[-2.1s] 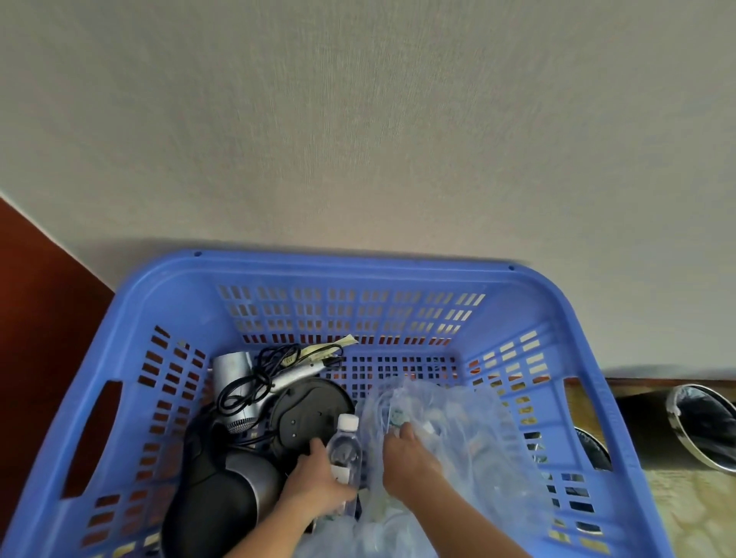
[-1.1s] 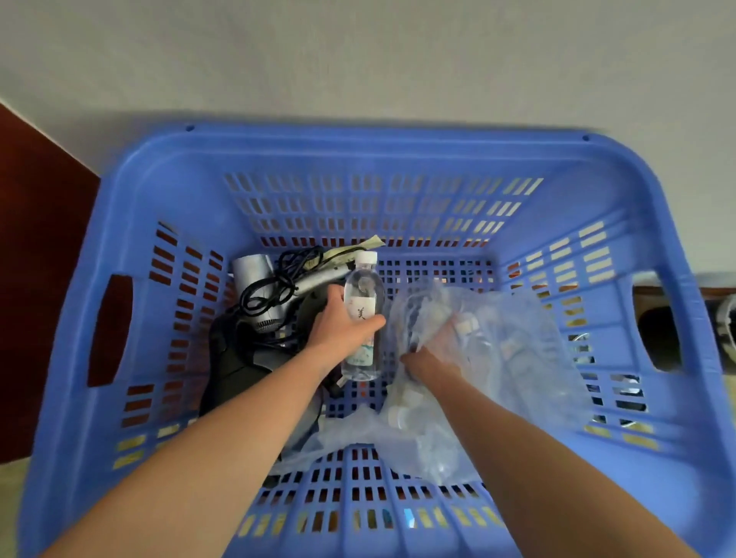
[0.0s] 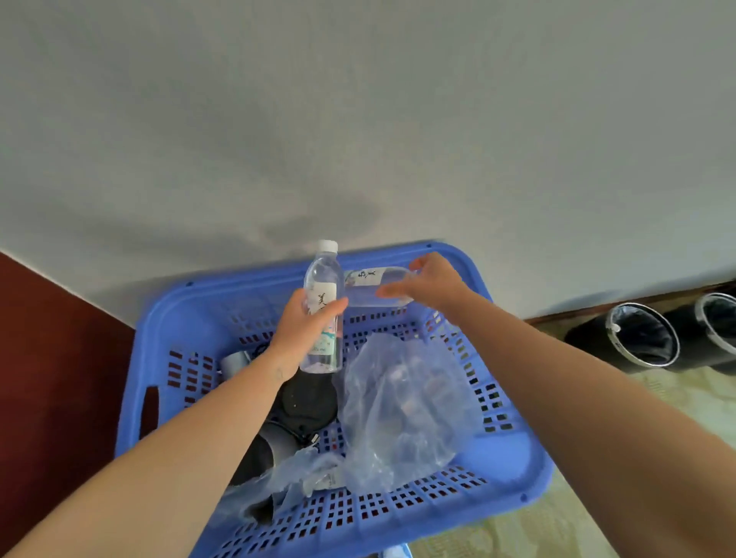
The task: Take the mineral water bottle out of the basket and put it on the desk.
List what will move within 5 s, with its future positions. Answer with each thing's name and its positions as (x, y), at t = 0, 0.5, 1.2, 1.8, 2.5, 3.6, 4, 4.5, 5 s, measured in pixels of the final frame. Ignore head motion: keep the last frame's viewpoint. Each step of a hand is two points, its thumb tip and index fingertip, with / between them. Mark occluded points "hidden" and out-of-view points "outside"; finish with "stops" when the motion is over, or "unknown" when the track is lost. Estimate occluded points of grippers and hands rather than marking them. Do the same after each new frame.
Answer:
clear water bottle with white and teal label: (323, 308) (374, 260) (680, 214) hidden hidden hidden hidden hidden outside
clear water bottle with white and teal label: (377, 286) (474, 216) outside hidden hidden hidden hidden hidden hidden
left hand: (345, 301)/(329, 298) (403, 239)/(384, 233) outside/(703, 204) unknown
right hand: (375, 288)/(405, 271) (493, 202)/(542, 183) outside unknown

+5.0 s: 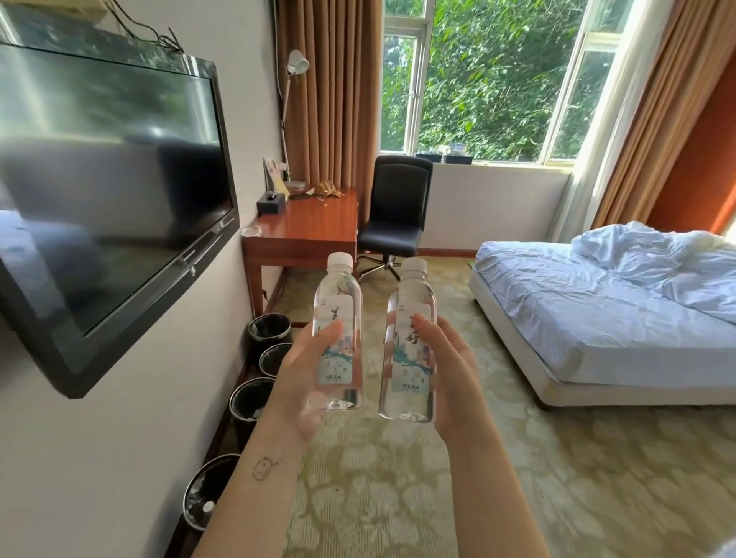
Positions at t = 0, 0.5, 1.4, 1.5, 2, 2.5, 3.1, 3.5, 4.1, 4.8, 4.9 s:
clear water bottle with white and teal label: (337, 334) (393, 268) (367, 216) (362, 211) (359, 206) (374, 195) (382, 188) (362, 179) (335, 173) (329, 164) (328, 164)
clear water bottle with white and teal label: (409, 342) (444, 269) (401, 216) (394, 212) (386, 205) (396, 193) (397, 188) (376, 179) (347, 173) (335, 166) (332, 166)
left hand: (345, 328)/(347, 321) (404, 256)/(401, 258) (373, 204)/(374, 210) (368, 199)/(370, 205) (362, 193)/(365, 200) (377, 184)/(377, 189) (386, 179)/(386, 181) (365, 172)/(366, 174) (338, 166)/(335, 171) (328, 166)/(324, 169) (326, 166)/(322, 169)
right hand: (409, 324)/(403, 314) (446, 251)/(440, 246) (400, 199)/(399, 199) (392, 197)/(392, 196) (384, 192)/(384, 192) (394, 180)/(394, 181) (396, 177)/(395, 179) (375, 169)/(373, 170) (346, 166)/(344, 167) (331, 163)/(328, 164) (329, 165)/(325, 165)

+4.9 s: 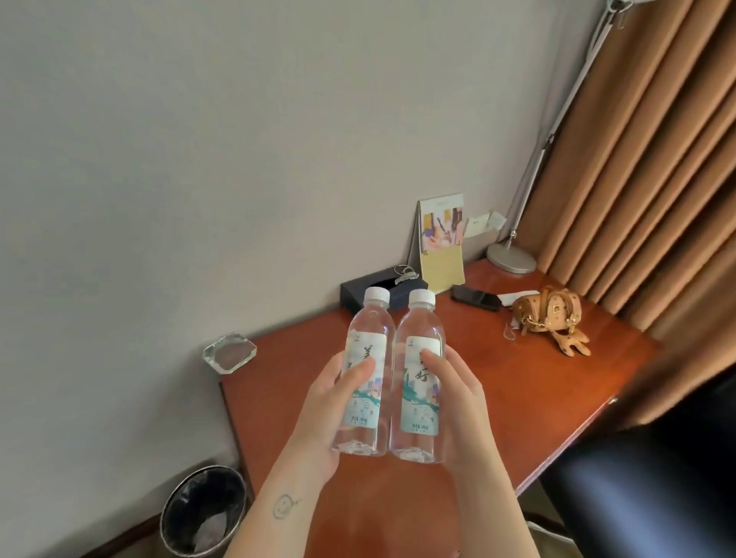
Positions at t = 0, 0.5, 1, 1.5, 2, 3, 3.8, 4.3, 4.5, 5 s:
clear water bottle with white and teal label: (367, 374) (304, 350) (297, 318) (295, 302) (271, 293) (276, 309) hidden hidden hidden hidden
clear water bottle with white and teal label: (419, 377) (350, 350) (329, 318) (326, 308) (299, 296) (305, 308) hidden hidden hidden hidden
left hand: (377, 367)/(380, 353) (314, 346)/(317, 339) (305, 328)/(298, 326) (300, 333)/(278, 312) (275, 324)/(255, 301) (62, 481)/(2, 479) unknown
right hand: (419, 354)/(413, 343) (350, 335)/(345, 331) (322, 314)/(323, 309) (318, 322)/(328, 300) (295, 314)/(302, 289) (179, 394)/(178, 366) unknown

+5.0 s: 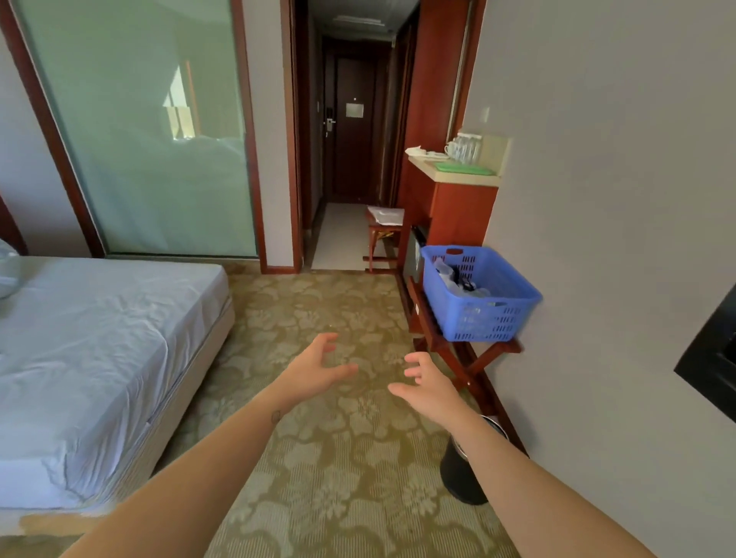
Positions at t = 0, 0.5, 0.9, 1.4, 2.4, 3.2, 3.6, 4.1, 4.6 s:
left hand: (357, 362)/(337, 332) (328, 293)/(319, 279) (349, 264)/(340, 253) (374, 238)/(367, 230) (388, 226)/(390, 223) (444, 234)/(448, 234) (467, 242)/(472, 243) (469, 267)/(474, 272) (470, 295)/(473, 300)
right hand: (387, 382)/(403, 356) (362, 310)/(375, 298) (375, 278)/(386, 269) (395, 250)/(403, 244) (402, 239)/(410, 235) (456, 245)/(461, 245) (475, 252)/(480, 254) (473, 271)/(476, 275) (470, 298)/(472, 300)

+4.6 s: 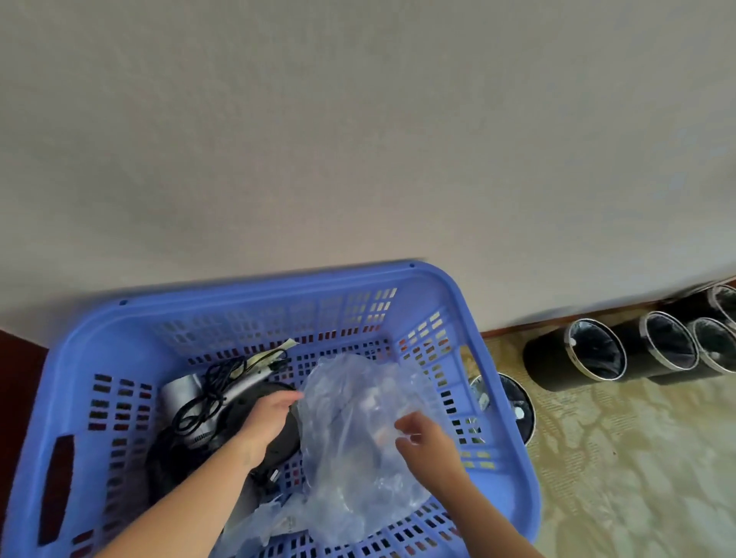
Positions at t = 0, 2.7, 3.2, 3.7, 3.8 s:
clear water bottle with red-striped label: hidden (339, 431) (337, 427) (323, 368) (326, 342)
clear water bottle with pale green calligraphy label: hidden hidden (362, 432) (362, 373) (372, 349)
left hand: (285, 410)/(303, 401) (349, 435)/(330, 418) (361, 432)/(344, 412) (335, 365)/(315, 335) (337, 336)/(324, 310)
right hand: (399, 436)/(394, 425) (366, 463)/(356, 431) (367, 450)/(366, 417) (346, 371)/(360, 351) (356, 342)/(367, 330)

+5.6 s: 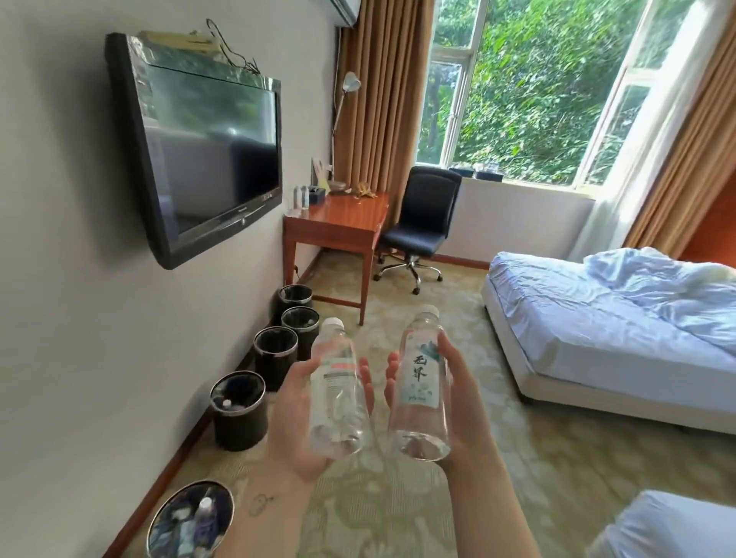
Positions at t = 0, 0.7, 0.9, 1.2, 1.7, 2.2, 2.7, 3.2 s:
clear water bottle with red-striped label: (337, 391) (364, 304) (356, 280) (358, 273) (392, 254) (426, 235) (419, 220) (400, 203)
clear water bottle with pale green calligraphy label: (421, 385) (422, 302) (412, 287) (406, 281) (431, 258) (459, 238) (447, 224) (424, 204)
left hand: (334, 357)/(357, 352) (363, 288)/(386, 298) (354, 271)/(374, 275) (357, 260)/(378, 269) (390, 240)/(404, 253) (427, 223)/(438, 233) (420, 209)/(428, 218) (401, 193)/(409, 202)
right hand: (428, 335)/(390, 352) (428, 276)/(398, 282) (417, 262)/(396, 269) (409, 259)/(392, 266) (434, 239)/(419, 247) (459, 223)/(446, 230) (447, 210)/(435, 217) (424, 193)/(414, 199)

